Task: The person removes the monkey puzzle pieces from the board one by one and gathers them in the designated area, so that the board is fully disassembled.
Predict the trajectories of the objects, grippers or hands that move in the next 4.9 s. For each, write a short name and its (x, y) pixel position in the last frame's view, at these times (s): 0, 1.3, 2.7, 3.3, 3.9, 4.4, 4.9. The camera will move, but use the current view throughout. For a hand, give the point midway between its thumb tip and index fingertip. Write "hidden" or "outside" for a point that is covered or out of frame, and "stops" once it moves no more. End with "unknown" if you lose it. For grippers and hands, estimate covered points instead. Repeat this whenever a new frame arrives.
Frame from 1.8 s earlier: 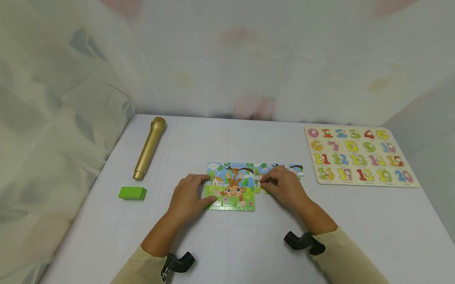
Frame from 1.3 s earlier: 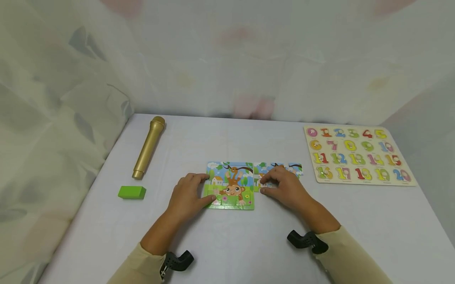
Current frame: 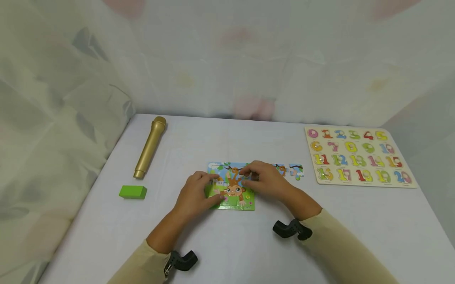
puzzle piece with monkey body and eye: (232, 184) (233, 183) (238, 184) (257, 187) (276, 188) (281, 188) (280, 188)
right hand: (237, 179) (228, 179) (237, 174) (253, 177) (273, 178) (278, 178) (278, 178)

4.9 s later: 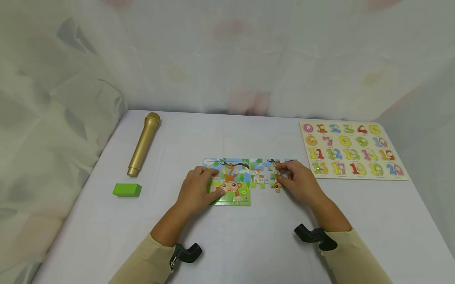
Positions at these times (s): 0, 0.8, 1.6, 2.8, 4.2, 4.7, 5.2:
left hand: (216, 183) (216, 183) (216, 182) (228, 184) stops
right hand: (274, 174) (272, 176) (268, 173) (235, 178) (232, 176) (232, 175) (243, 175)

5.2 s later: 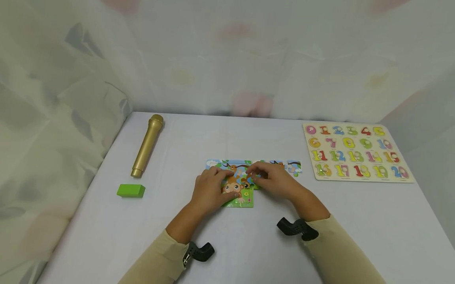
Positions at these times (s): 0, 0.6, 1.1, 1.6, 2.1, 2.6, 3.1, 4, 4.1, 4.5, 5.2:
puzzle piece with monkey ear and sky: (247, 181) (265, 181) (282, 182) (295, 183) stops
left hand: (232, 185) (231, 185) (231, 185) (232, 184) (232, 185) (232, 185) (232, 185) (230, 185) (229, 185) (217, 187) (208, 191)
right hand: (245, 177) (260, 177) (278, 176) (292, 180) (291, 180) (290, 181) (290, 180) (287, 174) (282, 174) (263, 176) (221, 186)

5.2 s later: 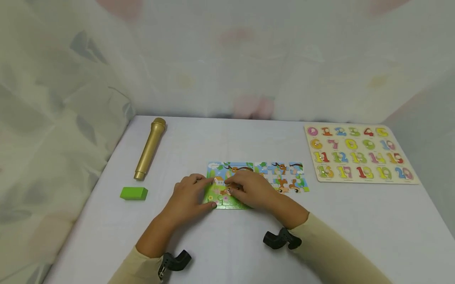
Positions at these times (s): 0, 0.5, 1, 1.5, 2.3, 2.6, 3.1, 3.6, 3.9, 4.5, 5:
green corner puzzle piece with flowers: (216, 196) (216, 196) (216, 196) (215, 195) (214, 195) (213, 194) (215, 194) (226, 194) (234, 194) (252, 199) (264, 203)
right hand: (222, 188) (213, 191) (216, 192) (217, 192) (212, 191) (209, 190) (211, 186) (223, 184) (232, 185) (251, 190) (263, 194)

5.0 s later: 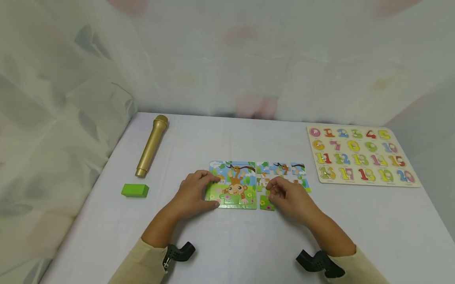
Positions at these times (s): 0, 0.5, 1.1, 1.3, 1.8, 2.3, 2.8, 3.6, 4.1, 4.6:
right hand: (265, 194) (262, 197) (261, 198) (260, 198) (260, 193) (243, 190) (229, 191) stops

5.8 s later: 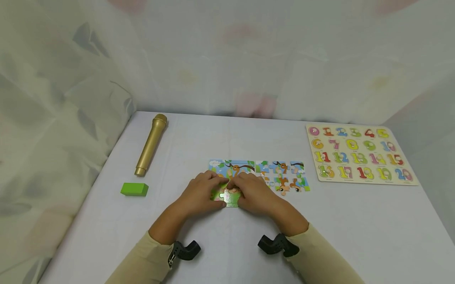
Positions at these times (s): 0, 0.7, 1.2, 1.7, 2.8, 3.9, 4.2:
green puzzle piece with monkey mouth: (231, 195) (231, 194) (231, 194) (231, 194) (236, 194) (269, 194) (279, 197)
right hand: (231, 193) (231, 193) (228, 193) (227, 194) (232, 192) (264, 192) (277, 194)

